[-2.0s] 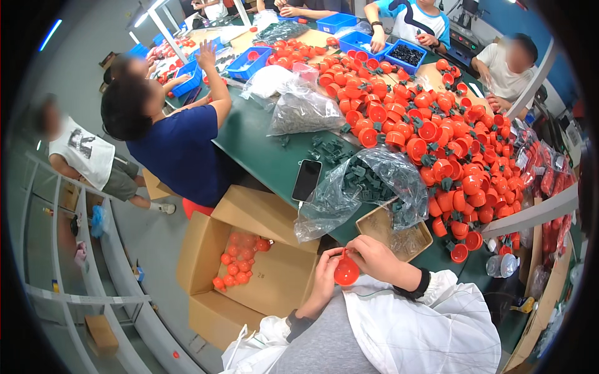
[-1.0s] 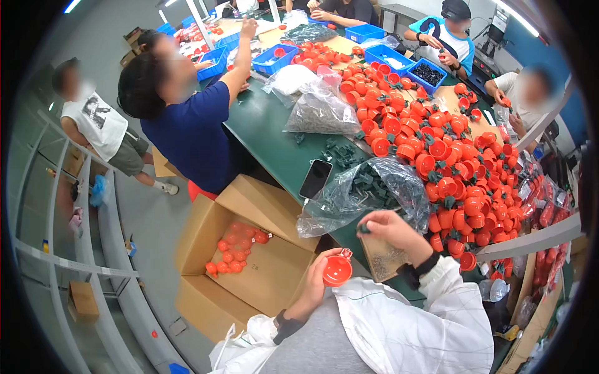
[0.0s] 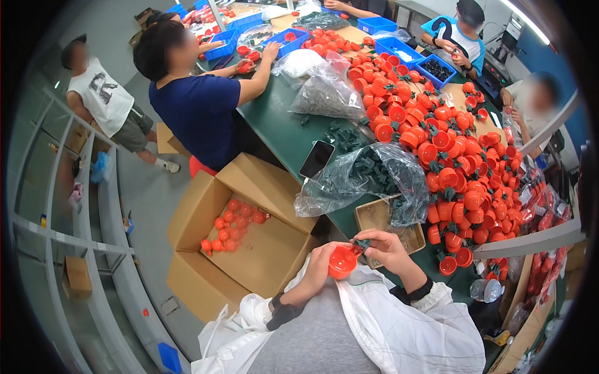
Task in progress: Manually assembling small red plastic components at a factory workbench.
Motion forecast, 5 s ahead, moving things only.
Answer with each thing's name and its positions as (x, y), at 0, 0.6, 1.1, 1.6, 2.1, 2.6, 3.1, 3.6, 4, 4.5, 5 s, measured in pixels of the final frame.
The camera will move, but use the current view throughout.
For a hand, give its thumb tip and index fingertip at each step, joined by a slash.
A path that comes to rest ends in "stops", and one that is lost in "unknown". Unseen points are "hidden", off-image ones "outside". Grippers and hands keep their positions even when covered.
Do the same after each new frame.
red plastic cup: (343, 262) (340, 265) (335, 260) (319, 248) (440, 162) hidden hidden hidden hidden hidden hidden
red plastic cup: hidden hidden hidden hidden hidden hidden (262, 248) (314, 257) (334, 265) (339, 266) (339, 266)
left hand: (331, 243)/(349, 246) (328, 248)/(345, 247) (326, 242)/(342, 247) (333, 249)/(329, 243) (262, 237)/(261, 236) (259, 228)/(250, 216) (252, 243)/(261, 244) (306, 242)/(320, 245) (327, 246)/(335, 246) (336, 249)/(335, 242) (337, 251)/(336, 244)
right hand: (365, 252)/(359, 238) (359, 258)/(351, 247) (352, 262)/(346, 248) (339, 258)/(334, 244) (445, 185)/(452, 170) (380, 235)/(383, 229) (387, 235)/(390, 230) (390, 220)/(391, 221) (358, 234)/(358, 234) (348, 248)/(345, 247) (345, 250)/(345, 246)

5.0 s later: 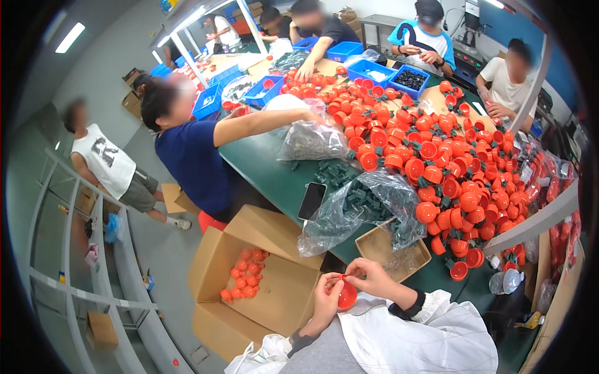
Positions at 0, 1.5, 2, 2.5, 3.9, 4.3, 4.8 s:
red plastic cup: (345, 295) (342, 296) (351, 296) (366, 283) (373, 270) (373, 268) (358, 270)
left hand: (342, 281)/(340, 275) (342, 275)/(349, 279) (356, 273)/(362, 277) (373, 259)/(378, 266) (371, 248)/(376, 255) (371, 247)/(377, 251) (351, 258)/(357, 253)
right hand: (348, 279)/(348, 275) (384, 242)/(383, 237) (381, 249)/(381, 245) (377, 259)/(375, 259) (382, 256)/(382, 251) (378, 253)/(377, 242) (362, 193)/(358, 190)

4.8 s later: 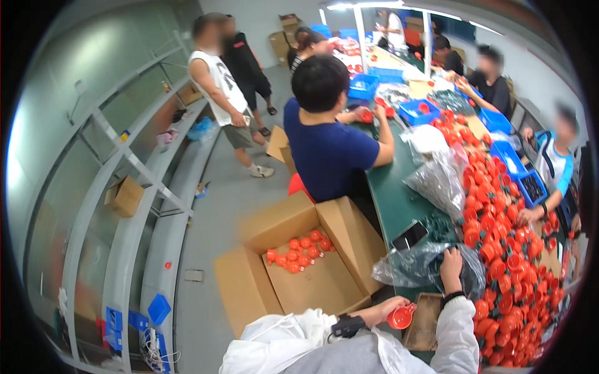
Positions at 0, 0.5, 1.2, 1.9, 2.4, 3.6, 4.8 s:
red plastic cup: (401, 317) (385, 305) (381, 312) (374, 315) (376, 314) (365, 313) hidden
dark green plastic clip: hidden (436, 293) (401, 326) (395, 306) (393, 305) hidden hidden
left hand: (404, 304)/(410, 304) (384, 289)/(398, 293) (378, 297)/(391, 302) (368, 297)/(383, 304) (370, 297)/(383, 302) (374, 308)/(372, 305) (321, 263)/(311, 252)
right hand: (447, 259)/(446, 255) (441, 287)/(438, 283) (400, 336)/(399, 323) (396, 313)/(394, 298) (394, 313)/(390, 300) (377, 318)/(376, 309) (447, 305)/(447, 301)

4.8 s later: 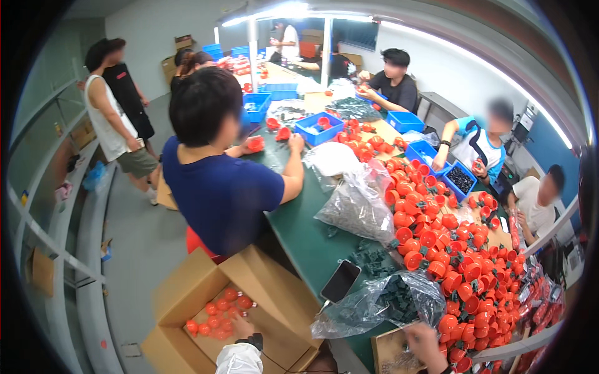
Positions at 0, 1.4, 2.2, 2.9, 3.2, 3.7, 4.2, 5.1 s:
red plastic cup: hidden (294, 343) (338, 371) outside outside outside outside outside
left hand: (248, 320)/(233, 311) (283, 333)/(296, 335) (333, 360)/(339, 356) (348, 364)/(353, 361) (352, 367)/(357, 362) (354, 370)/(357, 367) (356, 368)/(354, 367) (352, 365)/(357, 360)
right hand: (409, 335)/(408, 331) (386, 345)/(387, 343) (375, 332)/(380, 332) (377, 360)/(373, 358) (371, 369)/(368, 368) (366, 369)/(367, 367) (372, 346)/(372, 342) (371, 365)/(373, 362)

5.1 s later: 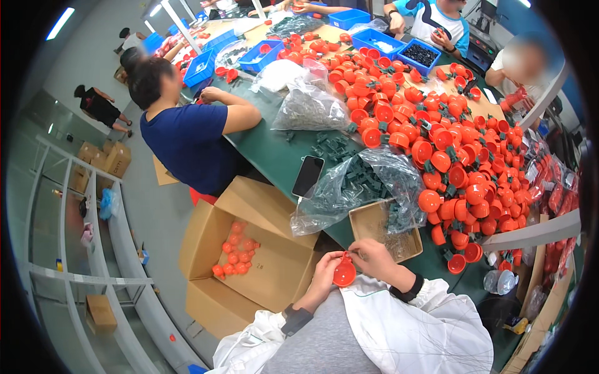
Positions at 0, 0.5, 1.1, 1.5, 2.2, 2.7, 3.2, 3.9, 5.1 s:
red plastic cup: (344, 272) (351, 266) (353, 265) (349, 264) (329, 256) (328, 259) (343, 265) (342, 272) (329, 271)
dark green plastic clip: hidden hidden hidden hidden hidden (366, 198) (377, 228) (358, 251) (349, 264)
left hand: (338, 258)/(343, 254) (346, 252)/(350, 247) (349, 252)/(352, 247) (345, 251)/(349, 245) (321, 244)/(328, 236) (320, 248)/(331, 240) (337, 256)/(349, 247) (329, 256)/(349, 256) (320, 256)/(335, 257)
right hand: (352, 255)/(353, 251) (375, 230)/(375, 230) (361, 250)/(362, 245) (357, 250)/(358, 246) (343, 191)/(344, 180) (373, 201)/(363, 183) (382, 230)/(373, 223) (364, 257)/(352, 243) (346, 275)/(336, 262)

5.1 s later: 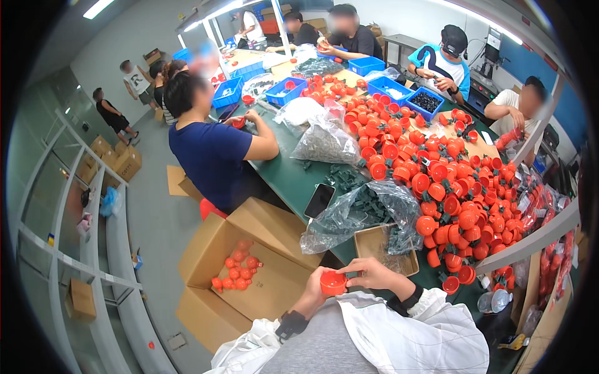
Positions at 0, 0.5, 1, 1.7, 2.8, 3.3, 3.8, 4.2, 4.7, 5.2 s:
red plastic cup: (333, 282) (325, 277) (413, 221) hidden hidden hidden hidden hidden hidden hidden
red plastic cup: hidden hidden hidden hidden (309, 292) (326, 283) (345, 276) (350, 278) (351, 281) (351, 286)
left hand: (326, 269)/(338, 272) (334, 275)/(322, 272) (308, 267)/(307, 261) (259, 272)/(256, 262) (295, 282)/(311, 281) (314, 271)/(323, 267) (336, 263)/(342, 260) (345, 265)/(351, 263) (347, 267)/(351, 262) (346, 274)/(350, 266)
right hand: (349, 286)/(340, 273) (341, 283)/(336, 273) (422, 236)/(420, 227) (393, 267)/(392, 262) (387, 247)/(387, 249) (389, 246)/(391, 244) (384, 252)/(383, 247) (383, 251)/(380, 250) (360, 265)/(358, 263) (356, 270)/(357, 267)

